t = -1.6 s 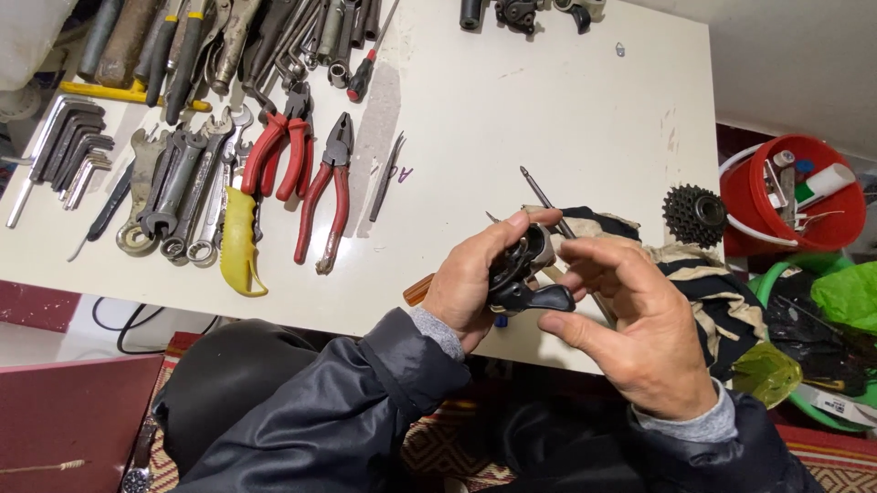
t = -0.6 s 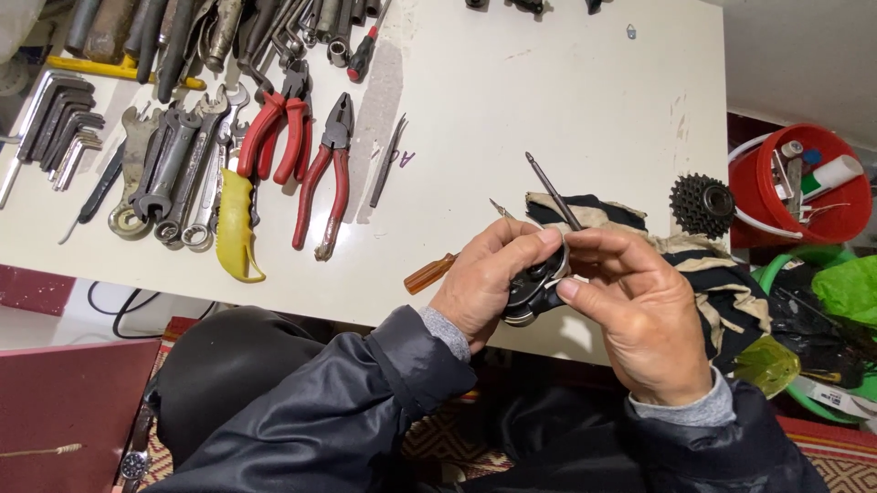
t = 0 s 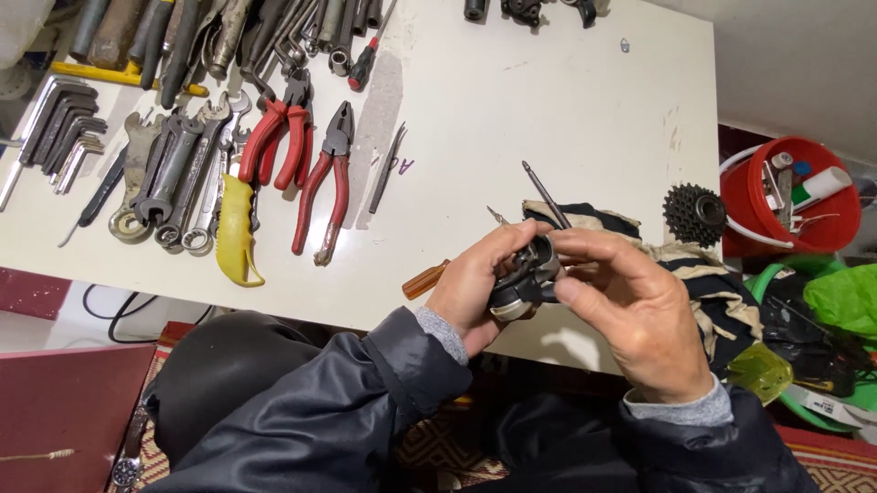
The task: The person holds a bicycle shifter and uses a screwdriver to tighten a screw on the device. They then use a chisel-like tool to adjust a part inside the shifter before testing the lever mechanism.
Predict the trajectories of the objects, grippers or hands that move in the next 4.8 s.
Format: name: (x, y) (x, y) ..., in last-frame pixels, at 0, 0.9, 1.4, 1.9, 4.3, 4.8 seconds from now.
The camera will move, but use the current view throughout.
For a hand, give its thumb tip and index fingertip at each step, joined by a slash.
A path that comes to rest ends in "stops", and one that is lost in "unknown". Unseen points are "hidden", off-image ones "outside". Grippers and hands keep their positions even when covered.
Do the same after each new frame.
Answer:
black and silver bicycle shifter: (526, 278) (536, 273) (543, 263) (544, 253) hidden hidden
left hand: (528, 220)/(551, 231) (522, 221)/(546, 262) (528, 225)/(548, 249) (528, 234)/(542, 238) (603, 253)/(611, 263) unknown
right hand: (561, 287)/(557, 246) (526, 303)/(541, 244) (557, 279)/(540, 242) (571, 268)/(554, 220) unknown

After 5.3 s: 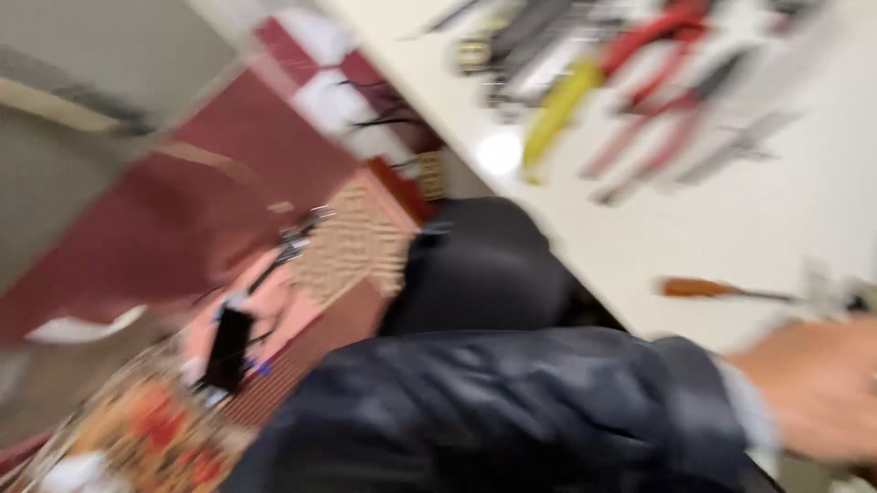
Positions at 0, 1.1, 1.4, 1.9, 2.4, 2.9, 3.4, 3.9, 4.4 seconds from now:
black and silver bicycle shifter: hidden (810, 251) (839, 271) (831, 258) (832, 260) (824, 260) (832, 257) (824, 264) (815, 262)
large wooden-handled screwdriver: hidden outside outside (862, 487) (838, 467) (839, 471) (859, 470) outside outside
left hand: outside/(864, 396) (822, 211)/(817, 225) (842, 223)/(839, 237) (842, 223)/(850, 230) (839, 228)/(842, 228) (825, 237)/(832, 221) (835, 240)/(849, 225) (830, 255)/(840, 235) (824, 254)/(826, 232)

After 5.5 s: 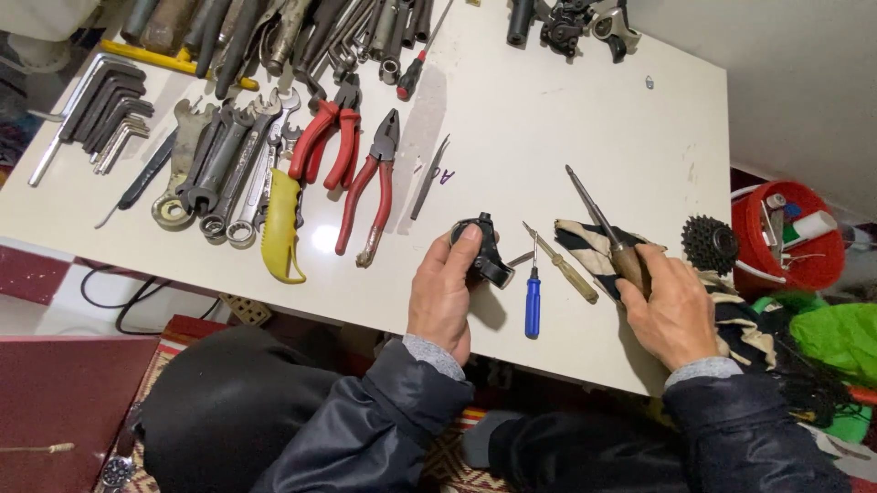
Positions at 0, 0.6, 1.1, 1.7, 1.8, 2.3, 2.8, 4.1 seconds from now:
black and silver bicycle shifter: (482, 251) (495, 256) (500, 274) (529, 296) (519, 300) stops
left hand: (474, 227)/(476, 231) (488, 244)/(482, 235) (483, 253)/(512, 233) (481, 261)/(534, 245) (475, 260)/(536, 253) (487, 256)/(536, 287) (476, 256)/(531, 284) (476, 258)/(529, 287)
right hand: (620, 283)/(639, 248) (505, 330)/(535, 287) (560, 307)/(546, 271) (526, 329)/(552, 300) (524, 333)/(546, 301) (541, 331)/(541, 290) (517, 348)/(540, 337) (525, 340)/(543, 351)

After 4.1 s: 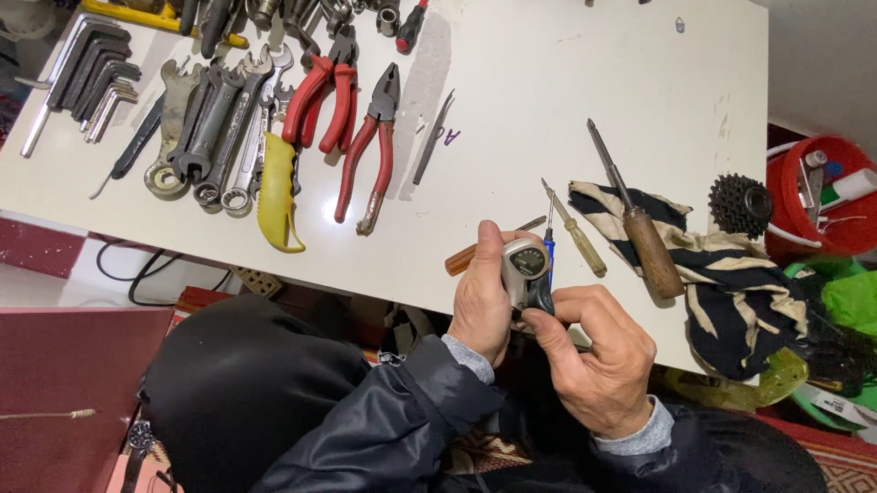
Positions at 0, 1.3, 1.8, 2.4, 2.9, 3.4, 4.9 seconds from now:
small blue-handled screwdriver: (548, 241) (548, 241) (579, 254) (612, 315) (625, 310) (646, 315) (584, 335)
left hand: (481, 224)/(539, 256) (469, 218)/(530, 232) (477, 227)/(535, 225) (492, 236)/(538, 225) (508, 250)/(538, 224) (562, 288)/(545, 234) (552, 279)/(533, 258)
right hand: (533, 311)/(553, 322) (537, 283)/(571, 257) (584, 290)/(592, 264) (667, 336)/(677, 312) (678, 331)/(693, 315) (718, 337)/(712, 331) (649, 348)/(659, 331)

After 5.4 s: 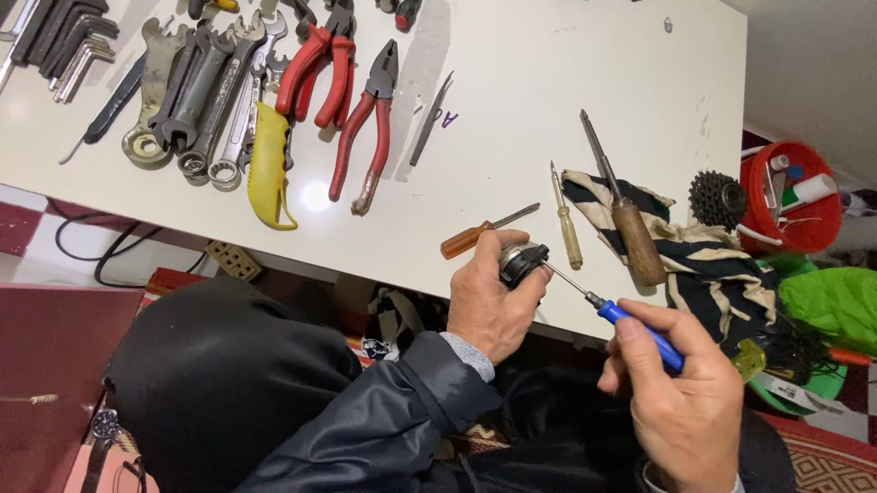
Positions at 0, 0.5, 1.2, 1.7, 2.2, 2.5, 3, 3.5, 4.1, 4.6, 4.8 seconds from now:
black and silver bicycle shifter: (522, 264) (529, 264) (524, 272) (531, 270) (525, 268) (530, 269) (540, 277) (537, 267) stops
small blue-handled screwdriver: (607, 310) (613, 314) (568, 299) (600, 317) (577, 310) (580, 300) (615, 314) (610, 301) (601, 312) stops
left hand: (545, 267)/(526, 243) (552, 269)/(531, 244) (537, 282)/(528, 255) (543, 280)/(535, 252) (537, 280)/(529, 253) (543, 279)/(533, 240) (561, 302)/(542, 240) (547, 285)/(546, 225) (551, 286)/(548, 218) (552, 292)/(548, 220) (548, 282)/(549, 221)
right hand: (627, 320)/(617, 307) (613, 333)/(609, 307) (583, 326)/(573, 298) (590, 322)/(599, 314) (588, 315)/(590, 332) (589, 313)/(588, 315) (605, 324)/(607, 304) (600, 307)/(603, 283) (592, 319)/(591, 297) stops

